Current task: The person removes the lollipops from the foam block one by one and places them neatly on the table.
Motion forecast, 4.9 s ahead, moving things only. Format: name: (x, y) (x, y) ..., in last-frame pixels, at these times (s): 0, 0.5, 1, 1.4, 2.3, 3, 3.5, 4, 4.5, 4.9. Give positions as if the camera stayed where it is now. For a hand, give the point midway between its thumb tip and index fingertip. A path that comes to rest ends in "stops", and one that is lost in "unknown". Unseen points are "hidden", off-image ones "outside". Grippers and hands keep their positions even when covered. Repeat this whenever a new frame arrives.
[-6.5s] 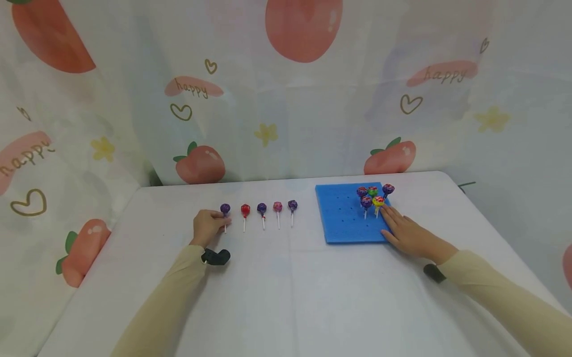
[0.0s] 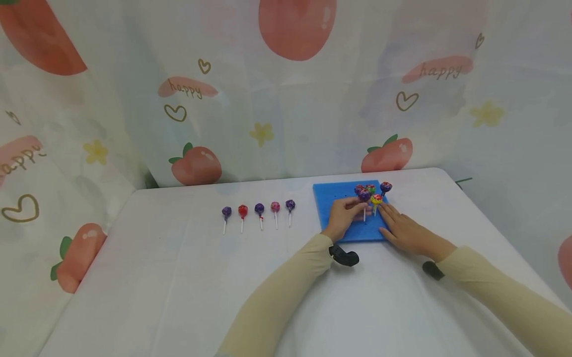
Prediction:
purple lollipop: (364, 198) (340, 201) (308, 213) (293, 228) (290, 238) stops
left hand: (376, 202) (353, 207) (321, 222) (306, 236) (298, 246) (296, 246) (300, 247) (297, 248) (310, 224) (343, 201)

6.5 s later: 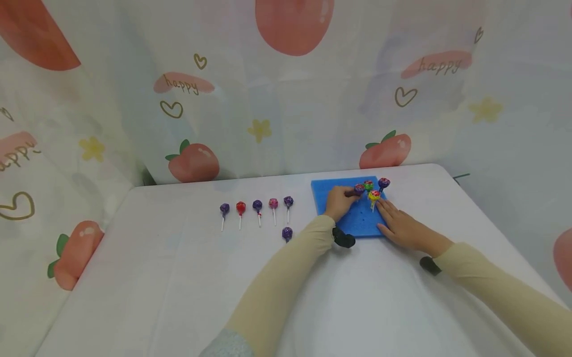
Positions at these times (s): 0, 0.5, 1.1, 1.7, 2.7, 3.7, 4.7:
purple lollipop: (359, 189) (352, 181) (311, 188) (276, 216) (272, 235) stops
left hand: (369, 194) (365, 188) (323, 199) (287, 224) (282, 243) (289, 225) (372, 200)

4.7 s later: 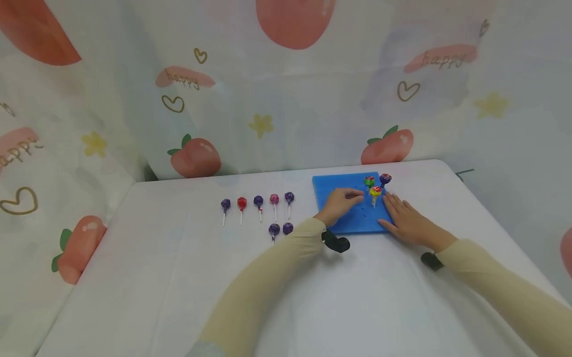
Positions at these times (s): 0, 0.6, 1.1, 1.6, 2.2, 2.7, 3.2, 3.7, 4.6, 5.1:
yellow lollipop: (375, 193) (377, 193) (381, 195) (378, 187) (358, 178) (324, 178) (278, 191) (256, 213) (262, 234) (255, 229)
left hand: (373, 196) (383, 195) (390, 196) (389, 188) (370, 181) (337, 181) (292, 194) (267, 217) (266, 234) (261, 232)

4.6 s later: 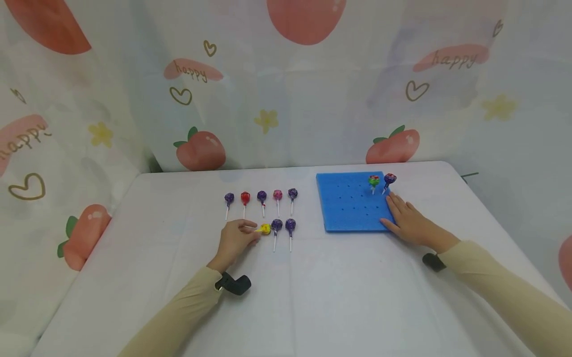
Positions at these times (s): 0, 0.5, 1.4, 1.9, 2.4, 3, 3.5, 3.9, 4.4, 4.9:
yellow lollipop: (265, 229) (258, 224) (260, 226) (256, 224) (257, 218) (263, 225) stops
left hand: (269, 229) (264, 228) (270, 233) (265, 216) (270, 219) (275, 222) (272, 217) (288, 195) (354, 181) (377, 185)

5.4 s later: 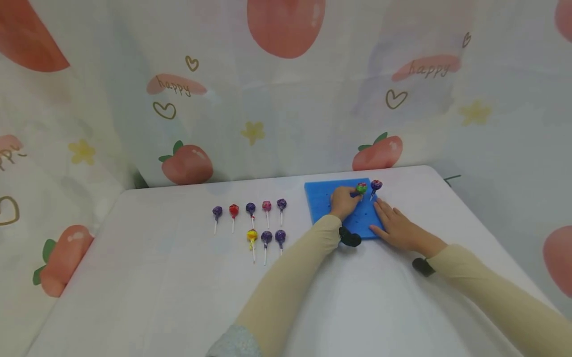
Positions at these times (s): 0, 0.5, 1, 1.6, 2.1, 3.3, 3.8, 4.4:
green lollipop: (361, 189) (354, 184) (331, 177) (276, 199) (231, 220) (231, 240) stops
left hand: (370, 193) (368, 189) (345, 185) (288, 210) (245, 230) (240, 248) (240, 248) (237, 242)

